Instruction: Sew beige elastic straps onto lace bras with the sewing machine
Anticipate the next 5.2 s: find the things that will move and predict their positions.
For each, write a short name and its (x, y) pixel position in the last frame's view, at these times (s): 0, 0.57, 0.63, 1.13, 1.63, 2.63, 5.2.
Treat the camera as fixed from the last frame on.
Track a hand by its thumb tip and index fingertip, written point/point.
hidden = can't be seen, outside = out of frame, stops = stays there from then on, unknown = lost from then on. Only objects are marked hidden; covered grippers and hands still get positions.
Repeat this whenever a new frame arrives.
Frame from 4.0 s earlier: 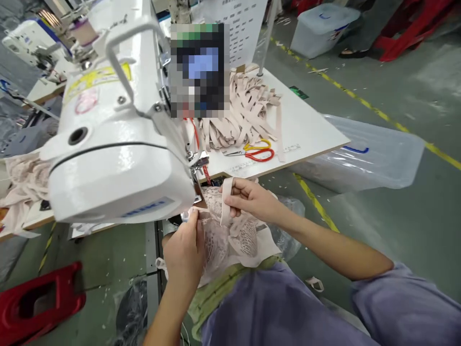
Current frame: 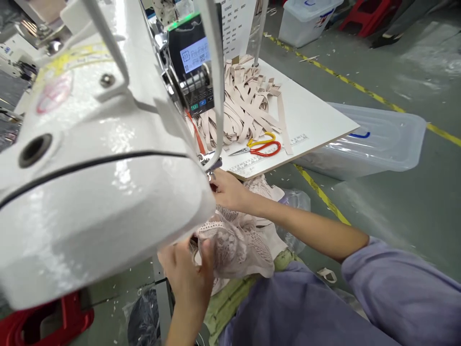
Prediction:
beige lace bra: (234, 245) (239, 243) (239, 243) (243, 245) (258, 271) (261, 265) (271, 283)
beige elastic strap: hidden hidden hidden hidden (220, 221) (229, 232) (229, 232)
left hand: (207, 240)/(194, 227) (228, 240)/(215, 219) (228, 239)/(214, 218) (226, 241)/(216, 221) (241, 256)/(237, 256) (211, 267)/(206, 269) (218, 246)/(220, 246)
right hand: (203, 192)/(200, 192) (204, 191)/(203, 192) (204, 191)/(204, 191) (203, 192)/(203, 193) (235, 214)/(239, 217) unknown

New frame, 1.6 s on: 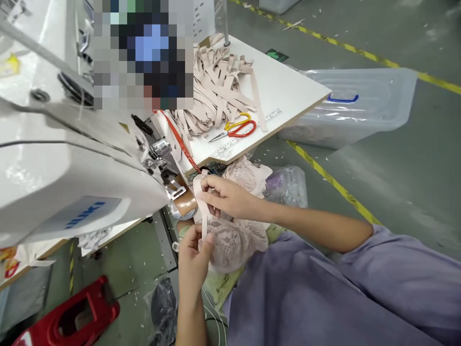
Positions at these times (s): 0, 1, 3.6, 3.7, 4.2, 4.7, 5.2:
beige lace bra: (232, 242) (246, 240) (237, 249) stops
beige elastic strap: (202, 206) (213, 211) stops
black thread snips on a red ribbon: hidden hidden hidden (211, 227) (204, 220) (221, 203) (210, 190)
left hand: (211, 230)/(212, 232) (197, 247)/(196, 250) (186, 225)/(187, 224) (189, 227)/(190, 225) (187, 229)/(189, 228) (168, 205)/(168, 214) (167, 205)/(170, 219)

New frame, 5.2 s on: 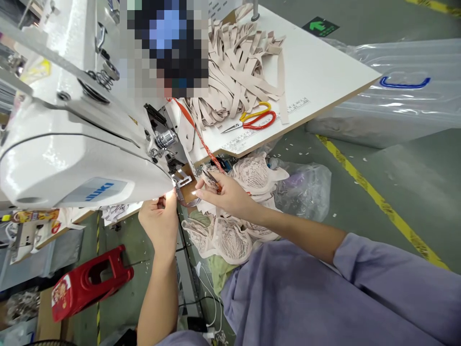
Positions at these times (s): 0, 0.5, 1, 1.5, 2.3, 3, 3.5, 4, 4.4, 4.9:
black thread snips on a red ribbon: (212, 181) (188, 184) (216, 193) (219, 195) (275, 157) hidden hidden hidden hidden hidden
left hand: (172, 191)/(174, 203) (173, 190)/(175, 204) (191, 211)/(192, 202) (190, 198)/(193, 201) (179, 189)/(183, 208) (180, 189)/(184, 208) (179, 189)/(185, 206) stops
right hand: (198, 192)/(200, 191) (179, 185)/(176, 183) (212, 204)/(223, 204) (220, 185)/(217, 204) (269, 159)/(270, 152) (255, 169)/(252, 164) (254, 170)/(251, 166) (252, 172)/(249, 168) (247, 174)/(243, 170) (247, 175)/(243, 172)

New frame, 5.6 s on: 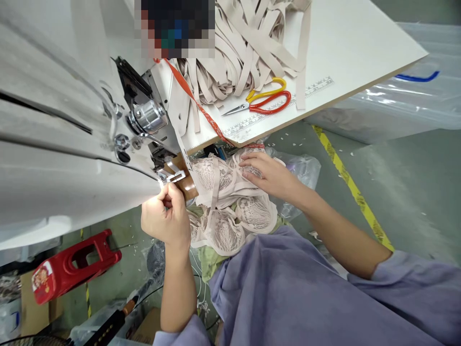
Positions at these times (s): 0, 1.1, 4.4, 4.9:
beige lace bra: (235, 224) (235, 224) (207, 226) (208, 241)
left hand: (169, 187)/(176, 211) (168, 183)/(171, 192) (170, 214)/(174, 197) (169, 213)/(170, 196)
right hand: (244, 173)/(238, 167) (196, 182)/(182, 175) unknown

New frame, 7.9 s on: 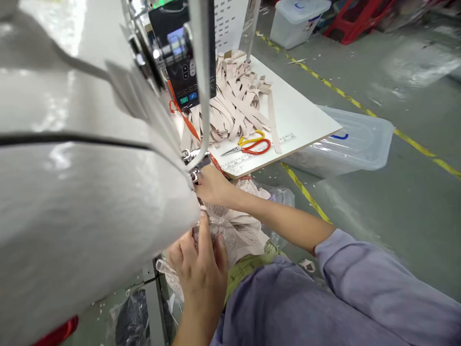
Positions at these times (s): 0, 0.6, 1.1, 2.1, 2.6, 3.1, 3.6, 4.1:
beige lace bra: (234, 238) (222, 245) (225, 244) outside (239, 275) (224, 282) (229, 306) (243, 283)
beige elastic strap: hidden hidden hidden (255, 281) (298, 208) (273, 227) (221, 280) (232, 256)
left hand: (216, 237)/(207, 215) (176, 233)/(186, 239) (182, 232)/(177, 233) (275, 335)/(269, 283) (192, 289)/(189, 284) (168, 268)/(170, 257) (216, 291)/(219, 285) (219, 268)/(222, 257)
right hand: (188, 184)/(180, 183) (182, 183)/(178, 182) (184, 181)/(179, 179) (238, 262)/(240, 252) (329, 169)/(321, 165) (278, 208)/(288, 209) (226, 287)/(220, 275) (241, 268)/(237, 263)

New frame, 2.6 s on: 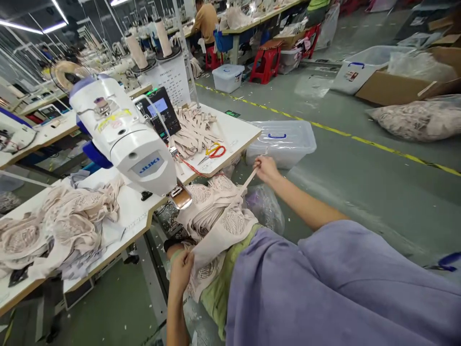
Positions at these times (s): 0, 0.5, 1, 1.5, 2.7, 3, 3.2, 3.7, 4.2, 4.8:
beige lace bra: (225, 231) (212, 230) (214, 234) (216, 215) (221, 234) (216, 222) (218, 219) (217, 209) (215, 208) (211, 208)
beige elastic strap: (249, 180) (228, 185) (207, 222) (209, 205) (213, 218) (209, 215) (207, 211) (200, 201) (201, 203) (194, 198)
left hand: (196, 253)/(195, 256) (175, 239)/(176, 236) (204, 226)/(207, 228) (203, 213)/(204, 209) (211, 218)/(213, 215) (203, 212)/(207, 214) (203, 211)/(207, 209) (201, 212)/(201, 209) (199, 209)/(199, 207) (189, 206)/(191, 209)
right hand: (250, 151)/(249, 151) (225, 173)/(231, 172) (209, 223)/(206, 221) (212, 205)/(213, 209) (218, 221)/(214, 227) (212, 215)/(212, 221) (211, 211)/(208, 216) (202, 197)/(203, 202) (206, 203)/(204, 208) (193, 197)/(195, 201)

